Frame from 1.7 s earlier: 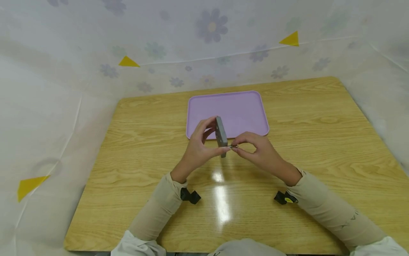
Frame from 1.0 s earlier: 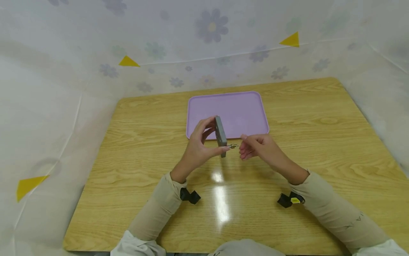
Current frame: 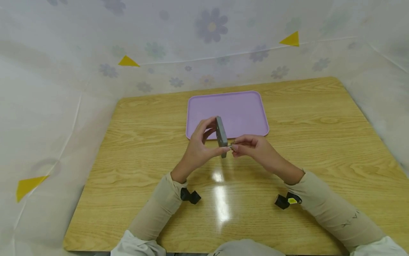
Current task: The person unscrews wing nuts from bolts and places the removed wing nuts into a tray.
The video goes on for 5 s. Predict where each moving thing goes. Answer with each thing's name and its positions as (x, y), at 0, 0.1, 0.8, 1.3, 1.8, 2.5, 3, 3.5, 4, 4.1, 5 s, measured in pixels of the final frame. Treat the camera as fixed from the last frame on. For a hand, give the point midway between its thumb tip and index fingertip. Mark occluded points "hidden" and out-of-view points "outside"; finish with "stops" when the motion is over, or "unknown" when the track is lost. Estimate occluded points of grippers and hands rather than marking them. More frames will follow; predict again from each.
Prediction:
right hand: (236, 147) (236, 147) (234, 147) (244, 144) (237, 147) (235, 148) (236, 149) (237, 144) (241, 147) (239, 148) (235, 150)

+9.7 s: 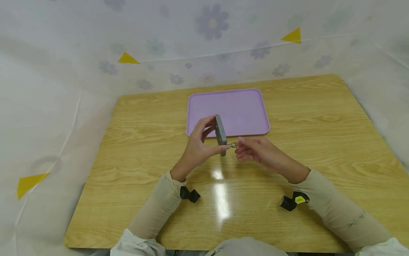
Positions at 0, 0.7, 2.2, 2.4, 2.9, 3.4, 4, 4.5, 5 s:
right hand: (240, 144) (236, 147) (236, 147) (236, 149) (246, 138) (238, 146) (237, 148) (245, 137) (237, 146)

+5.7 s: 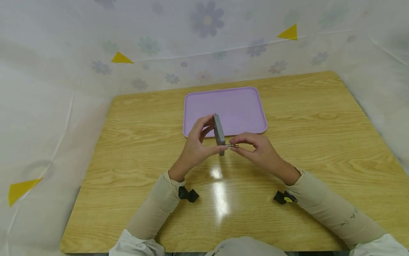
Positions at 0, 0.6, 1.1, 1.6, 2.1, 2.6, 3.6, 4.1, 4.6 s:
right hand: (234, 148) (240, 144) (236, 146) (236, 147) (245, 143) (237, 144) (240, 141) (238, 145) (237, 148)

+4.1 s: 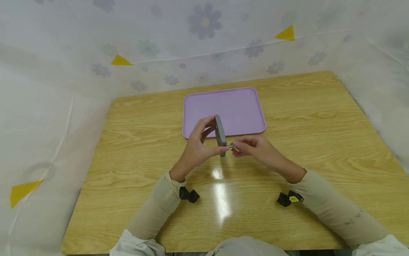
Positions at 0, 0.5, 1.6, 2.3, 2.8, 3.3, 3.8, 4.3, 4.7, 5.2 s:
right hand: (236, 145) (235, 147) (235, 146) (245, 140) (236, 147) (235, 145) (244, 137) (238, 144) (236, 145) (239, 139)

